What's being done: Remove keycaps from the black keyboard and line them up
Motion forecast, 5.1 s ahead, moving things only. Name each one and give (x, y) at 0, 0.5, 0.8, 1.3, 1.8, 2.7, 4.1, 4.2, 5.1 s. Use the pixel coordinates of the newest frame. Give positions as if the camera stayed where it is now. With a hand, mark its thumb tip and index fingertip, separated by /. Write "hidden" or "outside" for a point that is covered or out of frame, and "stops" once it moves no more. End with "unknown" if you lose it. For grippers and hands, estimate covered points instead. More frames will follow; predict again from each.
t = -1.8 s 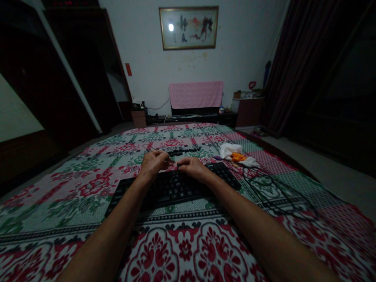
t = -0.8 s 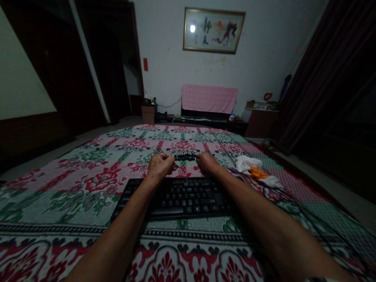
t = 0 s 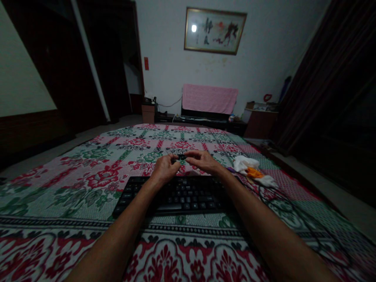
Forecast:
small black prying tool: (179, 157) (186, 164) (188, 164) (196, 168) (198, 169) (196, 170) (191, 170) (191, 170) (192, 173)
left hand: (178, 164)/(179, 159) (186, 170)/(188, 171) (184, 171)/(185, 176) (175, 172)/(176, 170) (175, 176)/(174, 178) stops
right hand: (187, 159)/(184, 156) (192, 161)/(188, 162) (192, 162)/(190, 160) (191, 171)/(189, 169) (194, 173)/(191, 170) (194, 175)/(189, 173) (186, 173)/(186, 171) (185, 175)/(185, 174) (186, 178)/(186, 177)

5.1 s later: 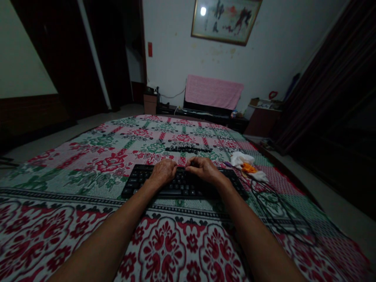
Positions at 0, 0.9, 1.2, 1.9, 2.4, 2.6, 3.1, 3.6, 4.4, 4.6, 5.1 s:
small black prying tool: (193, 164) (194, 162) (192, 162) (187, 162) (186, 162) (188, 161) (188, 162) (191, 161) (201, 155) (199, 158) (192, 166)
right hand: (187, 169)/(187, 168) (191, 167)/(188, 166) (189, 166)/(185, 168) (184, 166)/(180, 167) (183, 167)/(179, 168) (184, 166)/(179, 167) (184, 168)/(179, 167) (187, 166)/(186, 168) (196, 157)/(194, 156) (197, 161)/(193, 162) (187, 173)/(186, 173)

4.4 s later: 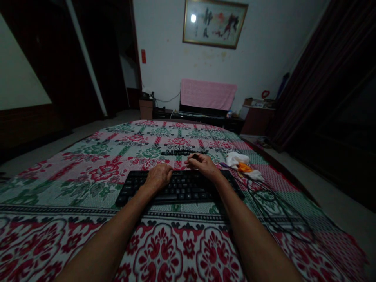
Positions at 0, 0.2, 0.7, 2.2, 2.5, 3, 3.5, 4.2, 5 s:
small black prying tool: (195, 157) (194, 160) (187, 169) (208, 149) (201, 161) (194, 167) (192, 165) (190, 166) (196, 161)
black keycap: hidden (181, 173) (181, 173) (203, 153) stops
right hand: (190, 160)/(189, 159) (192, 164)/(188, 165) (183, 177)/(182, 176) (203, 148)/(199, 152) (194, 164)/(192, 166) (189, 171)/(187, 173) (187, 169)/(186, 172) (184, 167)/(185, 174) (190, 163)/(189, 170)

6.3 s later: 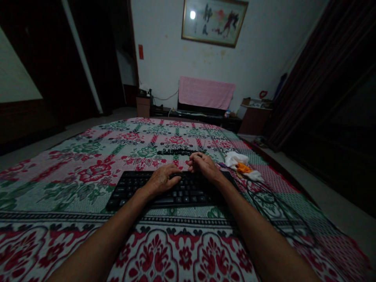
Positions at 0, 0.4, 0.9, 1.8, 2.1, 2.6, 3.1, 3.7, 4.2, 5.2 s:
small black prying tool: (197, 156) (191, 168) (193, 165) hidden hidden (211, 148) (201, 161) (199, 163) (199, 164) (188, 167)
black keycap: (183, 174) (181, 172) (184, 168) (198, 154) (199, 153) (201, 152) stops
right hand: (193, 156)/(190, 159) (183, 175)/(182, 172) (186, 170)/(186, 168) (198, 155)/(197, 153) (198, 156)/(197, 153) (212, 143)/(205, 149) (194, 164)/(195, 164) (194, 167)/(193, 167) (194, 168)/(192, 167) (187, 172)/(183, 173)

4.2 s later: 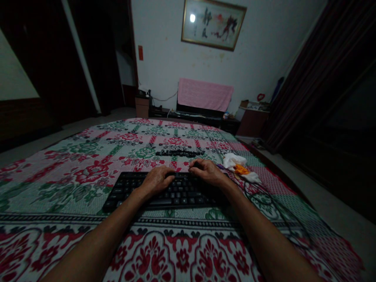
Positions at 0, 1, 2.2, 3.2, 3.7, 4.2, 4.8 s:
small black prying tool: (197, 165) (186, 169) (191, 168) (191, 169) (186, 167) (194, 164) (190, 168)
right hand: (192, 170)/(190, 169) (185, 174)/(181, 175) (189, 172)/(187, 174) (188, 173)/(186, 174) (184, 172)/(182, 173) (190, 168)/(189, 167) (188, 173)/(186, 175)

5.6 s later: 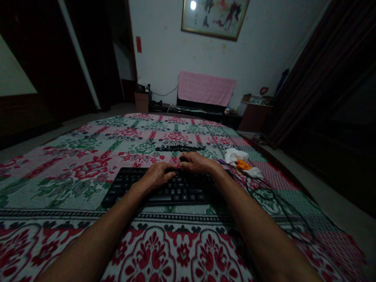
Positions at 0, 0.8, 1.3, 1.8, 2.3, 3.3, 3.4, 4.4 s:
small black prying tool: (183, 159) (194, 155) (195, 154) (196, 148) (191, 163) hidden hidden (207, 145)
black keycap: hidden hidden (181, 170) (180, 169) (180, 166) (202, 151) stops
right hand: (181, 165)/(179, 166) (189, 158)/(190, 158) (189, 156)/(189, 155) (191, 151)/(190, 151) (182, 169)/(180, 166) (201, 153)/(201, 151) (201, 153)/(201, 151) (210, 141)/(204, 145)

